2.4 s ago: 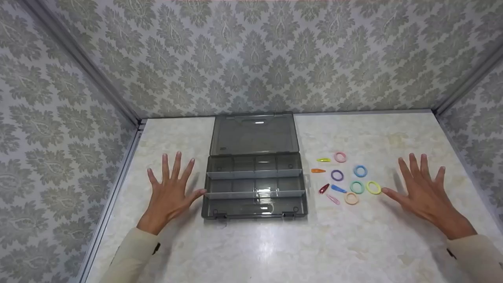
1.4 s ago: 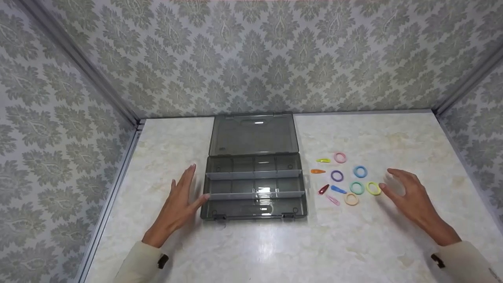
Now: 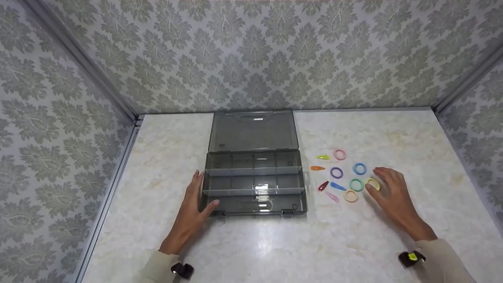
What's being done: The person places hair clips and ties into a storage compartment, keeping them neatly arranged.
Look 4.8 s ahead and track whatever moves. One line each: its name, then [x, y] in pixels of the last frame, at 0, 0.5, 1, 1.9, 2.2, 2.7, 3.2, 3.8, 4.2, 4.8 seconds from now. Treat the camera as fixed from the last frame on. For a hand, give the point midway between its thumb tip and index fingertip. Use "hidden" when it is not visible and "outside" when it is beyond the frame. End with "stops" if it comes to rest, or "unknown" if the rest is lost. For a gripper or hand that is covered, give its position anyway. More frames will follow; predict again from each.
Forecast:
yellow hair tie: [373, 185] [373, 185] [373, 185] [368, 176] [361, 172] [348, 167] [335, 164] [320, 161] [307, 160] [288, 158]
right hand: [365, 177] [363, 183] [367, 183] [363, 175] [356, 172] [342, 167] [329, 164] [314, 162] [302, 160] [283, 157]

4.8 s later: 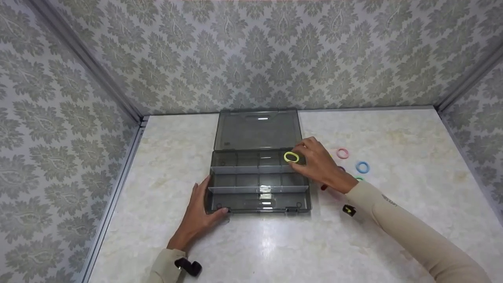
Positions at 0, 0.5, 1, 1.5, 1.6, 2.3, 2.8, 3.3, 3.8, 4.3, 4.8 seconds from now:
yellow hair tie: [292, 157] [279, 158] [268, 162] [257, 164] [255, 164] [242, 172] [231, 177] [227, 178] [224, 180] stops
right hand: [286, 156] [275, 157] [264, 161] [253, 163] [251, 163] [238, 170] [226, 175] [223, 177] [219, 178] [224, 177] [231, 175]

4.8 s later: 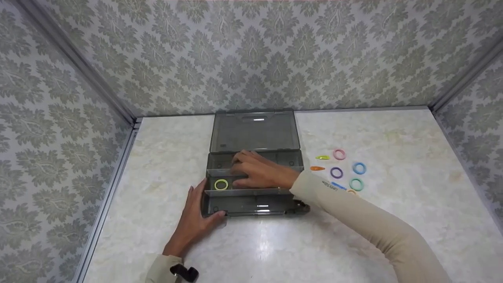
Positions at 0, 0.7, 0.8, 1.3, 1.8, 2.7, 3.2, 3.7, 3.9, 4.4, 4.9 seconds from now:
blue hair tie: [359, 167] [359, 167] [359, 167] [359, 167] [359, 167] [359, 167] [359, 167] [359, 167] [360, 167] [360, 166] [349, 159]
right hand: [228, 177] [256, 167] [261, 167] [282, 170] [302, 170] [338, 164] [348, 162] [355, 164] [355, 165] [354, 165] [345, 158]

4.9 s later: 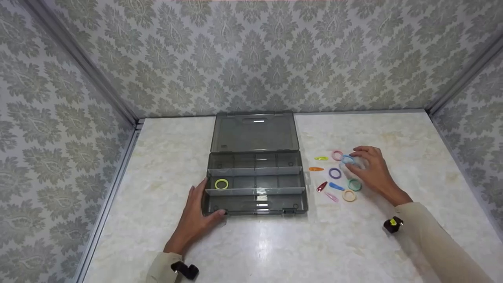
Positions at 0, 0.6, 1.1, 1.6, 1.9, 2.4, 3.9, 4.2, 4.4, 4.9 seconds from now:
blue hair tie: [347, 159] [324, 155] [306, 154] [285, 157] [274, 162] [257, 174] [237, 183] [234, 184] stops
right hand: [343, 159] [319, 155] [302, 155] [281, 157] [270, 162] [254, 174] [232, 183] [230, 183] [228, 182] [231, 179]

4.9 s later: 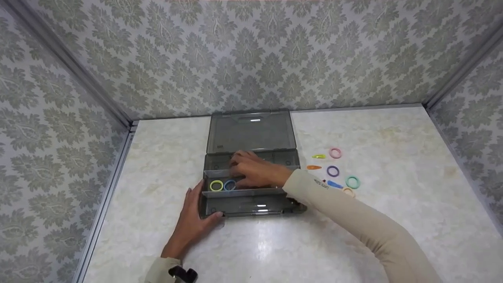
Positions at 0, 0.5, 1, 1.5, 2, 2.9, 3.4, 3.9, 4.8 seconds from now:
pink hair tie: [335, 153] [335, 153] [335, 153] [335, 153] [335, 153] [336, 153] [335, 152] [335, 152] [324, 150]
right hand: [228, 180] [245, 160] [276, 153] [308, 149] [331, 153] [333, 152] [332, 151] [331, 151] [320, 150]

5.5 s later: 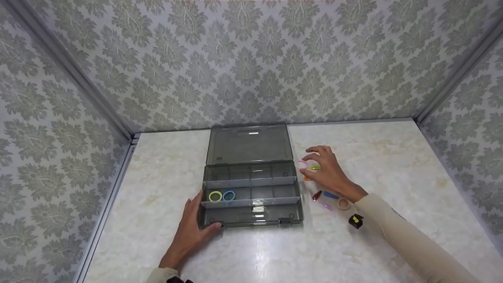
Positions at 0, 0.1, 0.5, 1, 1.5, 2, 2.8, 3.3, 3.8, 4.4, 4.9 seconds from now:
pink hair tie: [301, 164] [298, 165] [285, 167] [271, 170] [257, 178] [250, 184] [245, 194] stops
right hand: [297, 165] [293, 165] [281, 167] [266, 170] [254, 177] [247, 183] [242, 193] [239, 196] [240, 192] [252, 186] [267, 186]

